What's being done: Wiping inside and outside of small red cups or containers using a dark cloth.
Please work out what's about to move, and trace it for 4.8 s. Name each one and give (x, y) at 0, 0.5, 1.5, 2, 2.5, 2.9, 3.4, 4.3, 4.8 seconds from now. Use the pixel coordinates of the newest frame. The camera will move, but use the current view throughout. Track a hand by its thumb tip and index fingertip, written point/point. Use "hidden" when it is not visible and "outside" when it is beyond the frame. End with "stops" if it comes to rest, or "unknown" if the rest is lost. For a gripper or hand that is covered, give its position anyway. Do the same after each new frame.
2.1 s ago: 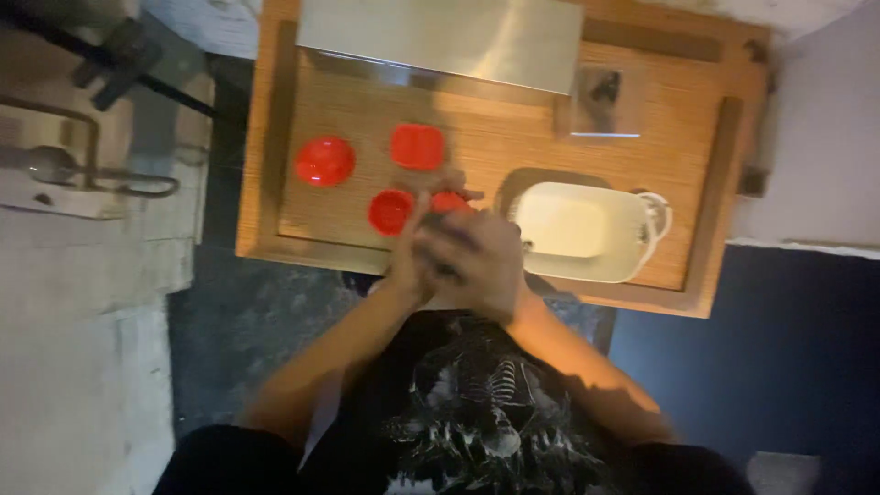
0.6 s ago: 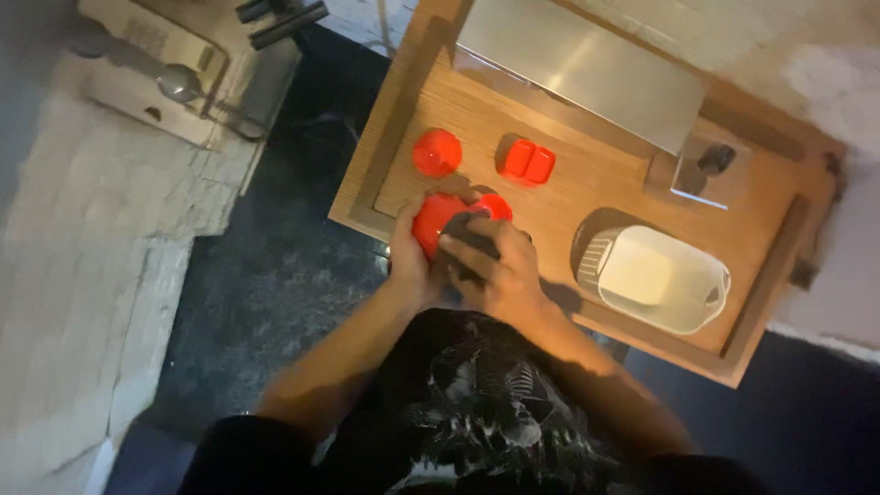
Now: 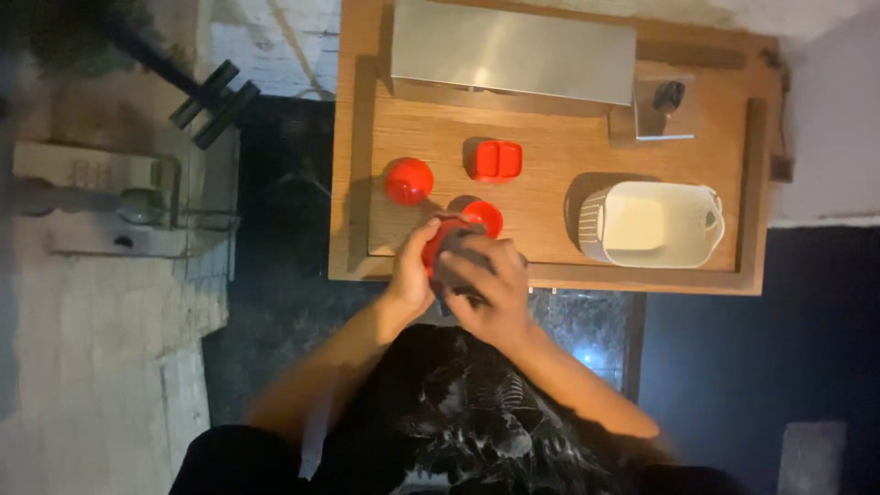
small red bowl: (441, 247) (447, 262) (451, 260) (483, 244) (513, 222) (511, 203) (539, 229) (446, 218) (503, 250)
dark gray cloth: (461, 265) (484, 256) (483, 250) (528, 238) (566, 203) (576, 206) (597, 205) (501, 258) (546, 242)
left hand: (434, 224)/(460, 222) (444, 232)/(463, 233) (441, 226)/(459, 226) (463, 214)/(489, 207) (498, 211)/(492, 190) (514, 200)/(490, 177) (536, 221)/(522, 198) (405, 201)/(454, 198) (503, 242)/(505, 206)
right hand: (449, 284)/(449, 255) (470, 247)/(475, 219) (472, 255)/(473, 228) (515, 233)/(518, 210) (558, 201)/(565, 179) (564, 213)/(567, 181) (587, 208)/(585, 176) (482, 280)/(477, 254) (525, 253)/(558, 230)

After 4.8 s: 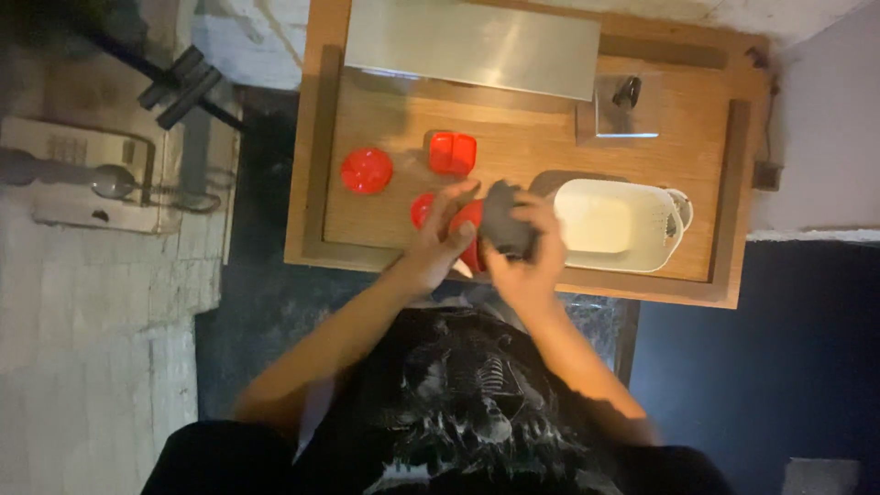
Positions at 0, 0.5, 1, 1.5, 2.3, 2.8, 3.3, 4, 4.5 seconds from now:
small red bowl: (469, 234) (458, 218) (496, 225) (500, 205) (486, 200) (492, 204) stops
dark gray cloth: (506, 223) (490, 215) (515, 243) (515, 232) (500, 238) (506, 243) stops
left hand: (466, 223)/(473, 191) (452, 196)/(468, 183) (509, 206)/(527, 205) (492, 185)/(506, 176) (488, 187)/(491, 176) (492, 189)/(497, 181) (503, 194)/(505, 180) (501, 191)/(503, 181) (494, 184)/(499, 179)
right hand: (487, 234)/(516, 210) (477, 233)/(493, 196) (501, 254)/(508, 217) (488, 238)/(522, 195) (496, 247)/(502, 210) (504, 255)/(499, 218) (508, 255)/(501, 220) (511, 253)/(506, 221) (506, 262)/(498, 225)

